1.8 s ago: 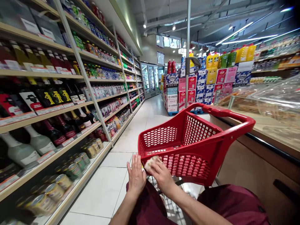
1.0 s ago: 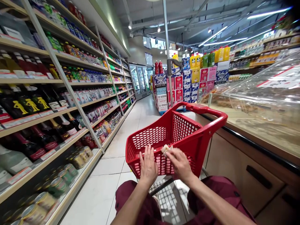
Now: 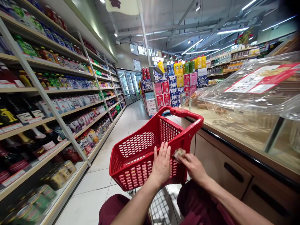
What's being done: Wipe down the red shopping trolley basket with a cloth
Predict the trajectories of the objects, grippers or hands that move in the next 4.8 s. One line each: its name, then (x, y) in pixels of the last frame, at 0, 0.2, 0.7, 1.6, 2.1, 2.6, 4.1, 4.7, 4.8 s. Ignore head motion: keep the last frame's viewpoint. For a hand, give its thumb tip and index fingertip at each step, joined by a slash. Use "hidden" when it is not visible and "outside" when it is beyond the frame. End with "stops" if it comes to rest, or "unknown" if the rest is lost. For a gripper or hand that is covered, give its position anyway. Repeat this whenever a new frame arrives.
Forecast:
small off-white cloth: (180, 154) (185, 140) (189, 144) (175, 128) (184, 122) (162, 140) (153, 146) (142, 154) (149, 153)
left hand: (167, 160)/(171, 145) (172, 158)/(176, 144) (175, 156)/(179, 141) (157, 164)/(158, 149) (157, 166)/(158, 150) (156, 168)/(158, 151) (151, 162)/(151, 148) (140, 161)/(143, 151) (144, 159)/(147, 151)
right hand: (184, 156)/(177, 152) (190, 152)/(182, 149) (196, 142)/(188, 139) (182, 136)/(175, 132) (182, 135)/(175, 130) (173, 143)/(165, 139) (151, 154)/(150, 143) (157, 153)/(156, 147) (155, 154)/(153, 149)

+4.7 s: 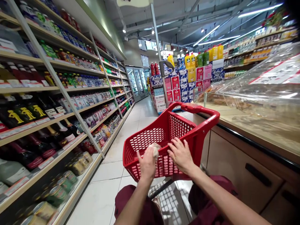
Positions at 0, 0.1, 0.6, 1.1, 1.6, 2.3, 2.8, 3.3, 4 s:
small off-white cloth: (155, 150) (161, 150) (149, 154) (150, 154) (137, 159) (157, 150) (164, 149) (153, 152) (184, 133)
left hand: (153, 156)/(156, 147) (156, 155)/(159, 147) (144, 162)/(147, 153) (142, 163)/(146, 154) (137, 165)/(139, 155) (151, 159)/(154, 150) (159, 157)/(162, 148) (150, 159)/(152, 150) (154, 163)/(151, 151)
right hand: (170, 150)/(168, 144) (168, 151)/(166, 146) (172, 149)/(169, 144) (175, 146)/(172, 141) (175, 147)/(172, 142) (177, 147)/(172, 141) (178, 148)/(173, 142) (172, 149)/(166, 141) (181, 142)/(175, 136)

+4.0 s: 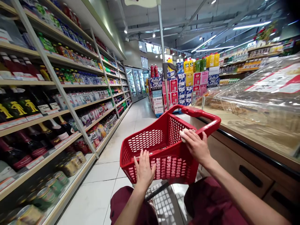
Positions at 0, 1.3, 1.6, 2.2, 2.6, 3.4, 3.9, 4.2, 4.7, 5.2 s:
small off-white cloth: (184, 134) (206, 124) (211, 119) (184, 138) (187, 132) (209, 123) (206, 126) (200, 138) (202, 123) (195, 127)
left hand: (154, 163)/(150, 152) (161, 165)/(157, 150) (160, 165)/(157, 150) (160, 166)/(157, 150) (162, 166)/(161, 149) (162, 168)/(161, 150) stops
right hand: (181, 143)/(175, 137) (210, 132)/(204, 126) (209, 130)/(204, 123) (195, 139)/(187, 134) (194, 138)/(188, 131) (207, 136)/(202, 128) (207, 141)/(203, 134) (205, 146)/(200, 140) (204, 132)/(200, 126) (197, 135)/(192, 129)

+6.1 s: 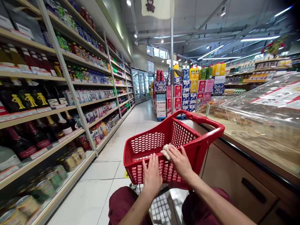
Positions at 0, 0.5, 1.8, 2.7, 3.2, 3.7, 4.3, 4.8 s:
small off-white cloth: (166, 151) (155, 155) (159, 165) (186, 148) (204, 142) (211, 132) (214, 127) (200, 133)
left hand: (160, 172)/(157, 156) (143, 174)/(141, 158) (147, 173)/(148, 156) (173, 164)/(173, 149) (180, 162)/(179, 147) (181, 165)/(180, 149) (178, 166)/(176, 150) (176, 167)/(175, 151)
right hand: (178, 152)/(171, 147) (164, 158)/(157, 153) (163, 167)/(158, 164) (191, 155)/(187, 150) (207, 153)/(202, 149) (214, 138)/(210, 132) (212, 136)/(207, 130) (197, 142)/(192, 135)

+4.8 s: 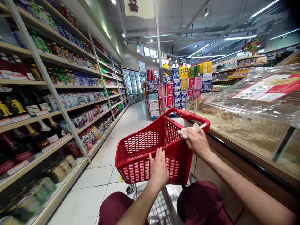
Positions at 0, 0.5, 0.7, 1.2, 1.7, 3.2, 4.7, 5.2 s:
small off-white cloth: (187, 131) (182, 136) (176, 135) (184, 132) (192, 127) (161, 146) (141, 163) (155, 174)
left hand: (166, 168)/(164, 152) (159, 168)/(157, 151) (159, 168)/(157, 151) (159, 169)/(158, 152) (160, 171)/(159, 153) (140, 177)/(136, 160) (133, 181)/(132, 162) (143, 177)/(143, 159)
right hand: (184, 140)/(179, 134) (184, 143)/(177, 137) (181, 139)/(175, 133) (195, 139)/(184, 133) (191, 134)/(185, 130) (165, 153)/(157, 148) (147, 176)/(139, 172) (157, 175)/(149, 170)

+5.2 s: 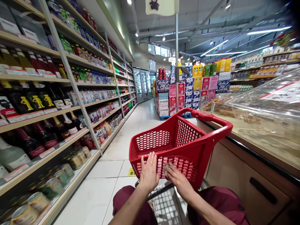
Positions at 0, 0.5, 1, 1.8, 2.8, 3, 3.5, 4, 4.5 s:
small off-white cloth: (168, 169) (178, 146) (194, 153) (201, 131) (213, 126) (191, 136) (190, 135) (160, 150) (149, 154)
left hand: (156, 171)/(157, 154) (168, 167)/(169, 151) (181, 164)/(182, 148) (184, 162)/(183, 145) (185, 165)/(183, 147) (178, 164)/(177, 147) (167, 169)/(165, 151) (152, 171)/(150, 155) (139, 175)/(137, 158)
right hand: (170, 170)/(162, 165) (183, 163)/(177, 155) (199, 161)/(191, 154) (213, 134)/(202, 129) (211, 137)/(202, 129) (200, 141)/(190, 135) (189, 145)/(181, 138) (168, 155)/(160, 148) (155, 161)/(148, 154)

